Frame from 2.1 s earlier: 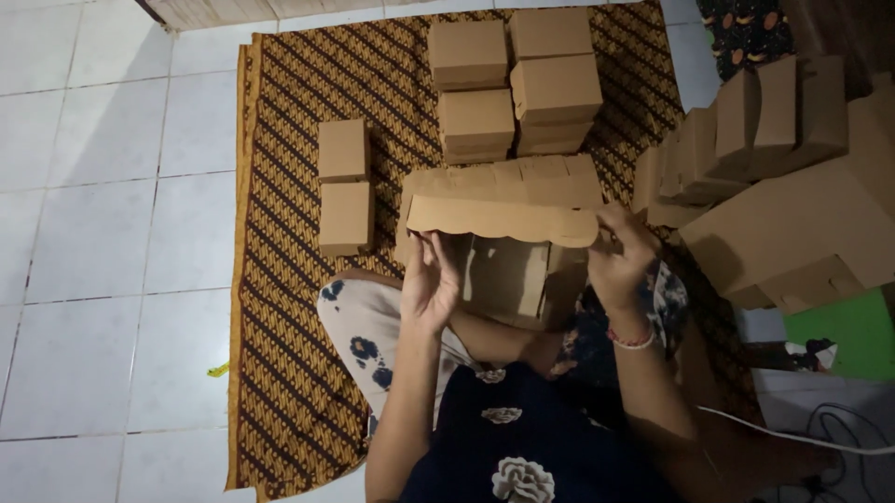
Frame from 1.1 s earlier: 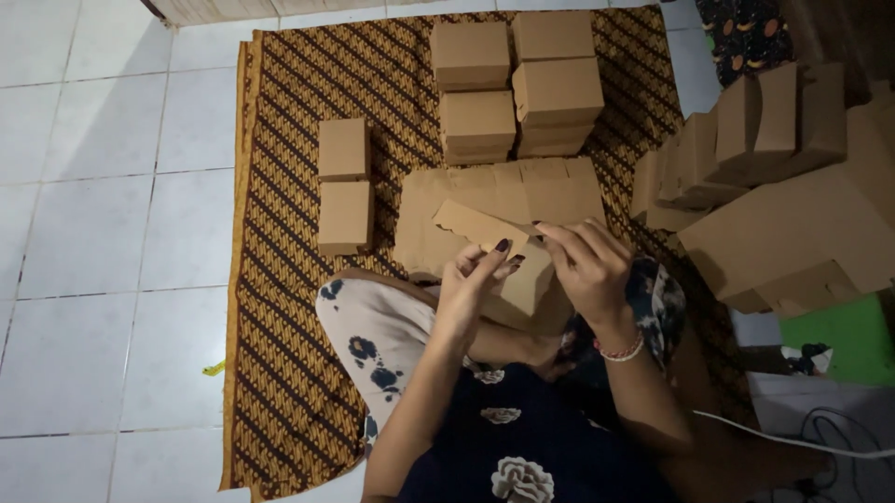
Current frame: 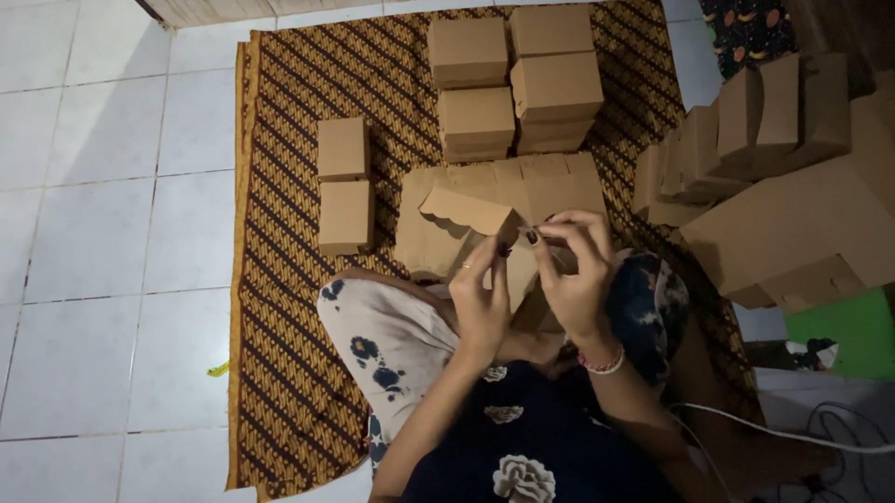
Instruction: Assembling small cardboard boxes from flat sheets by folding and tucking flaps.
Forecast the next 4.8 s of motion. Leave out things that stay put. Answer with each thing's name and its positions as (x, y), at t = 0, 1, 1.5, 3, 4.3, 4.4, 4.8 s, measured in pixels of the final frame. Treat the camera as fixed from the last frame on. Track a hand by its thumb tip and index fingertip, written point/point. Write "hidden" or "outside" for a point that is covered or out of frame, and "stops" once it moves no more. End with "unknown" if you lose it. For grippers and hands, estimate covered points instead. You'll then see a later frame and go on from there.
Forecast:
small brown cardboard box: (492, 251) (485, 246) (479, 244) (514, 235) (469, 241) (464, 241) (459, 240)
left hand: (503, 256)/(503, 230) (507, 252)/(504, 226) (500, 251)/(489, 221) (386, 270)/(376, 242) (444, 256)/(417, 250) (437, 256)/(417, 248) (424, 253)/(412, 242)
right hand: (536, 228)/(539, 229) (525, 234)/(526, 234) (518, 237)/(517, 236) (603, 203)/(613, 154) (541, 246)/(521, 209) (538, 250)/(509, 209) (540, 253)/(500, 213)

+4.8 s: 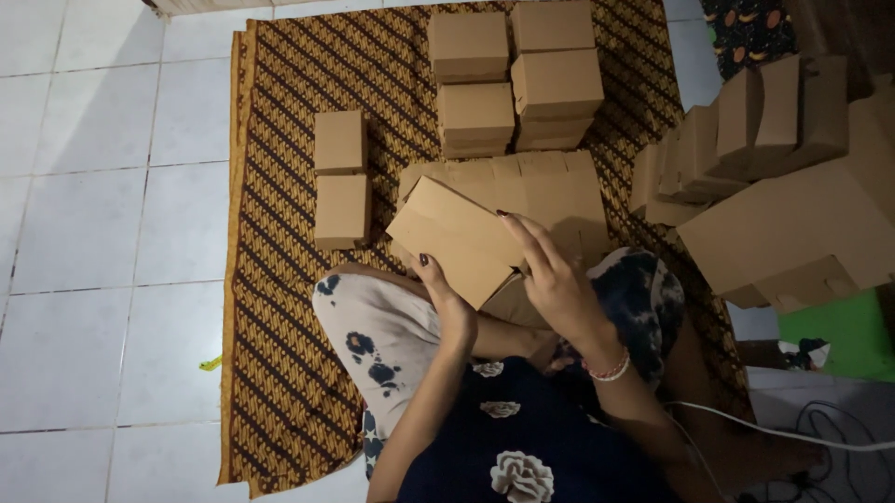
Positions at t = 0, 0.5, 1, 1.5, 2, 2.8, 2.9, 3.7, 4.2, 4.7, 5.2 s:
small brown cardboard box: (457, 240) (459, 243) (451, 242) (466, 231) (466, 244) (495, 211) (491, 184) (469, 109) (468, 105) (470, 97) (470, 97)
left hand: (422, 254)/(409, 241) (434, 257)/(411, 243) (442, 252)/(405, 258) (413, 267)/(417, 238) (418, 259)/(406, 240) (455, 314)/(450, 276) (465, 325)/(464, 280) (469, 305)/(461, 291) (470, 303)/(461, 289) (471, 305)/(461, 288) (469, 315)/(461, 296)
right hand: (539, 254)/(500, 214) (537, 247)/(501, 207) (506, 269)/(481, 225) (510, 269)/(498, 240) (491, 298)/(520, 246) (528, 225)/(550, 221) (525, 197)/(548, 195) (499, 114)/(520, 124) (496, 117)/(514, 132) (560, 210)/(579, 215) (576, 209)/(586, 212)

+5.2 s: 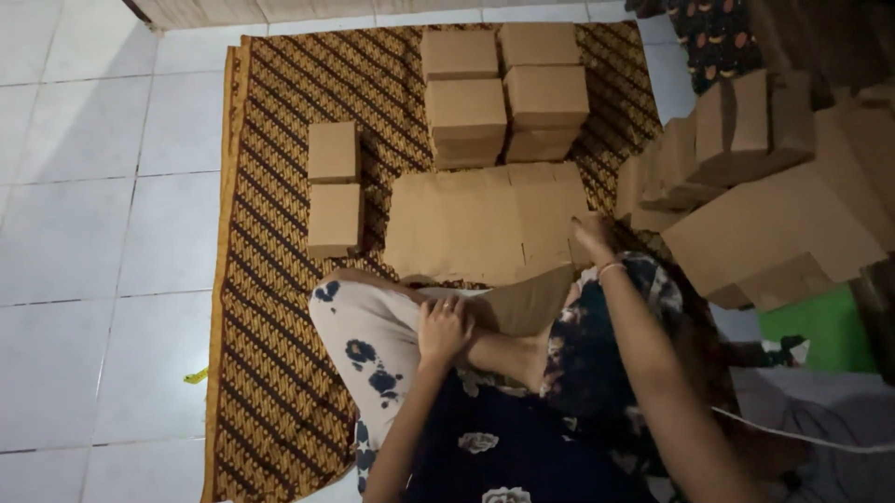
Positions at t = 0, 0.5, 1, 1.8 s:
flat die-cut cardboard sheet: (488, 224) (488, 224) (514, 204) (541, 174)
left hand: (471, 315)/(463, 298) (474, 306)/(464, 292) (475, 306)/(467, 294) (512, 290)/(477, 246)
right hand: (572, 216)/(581, 220) (578, 223)/(594, 221) (593, 215)/(596, 203) (578, 282)/(581, 263)

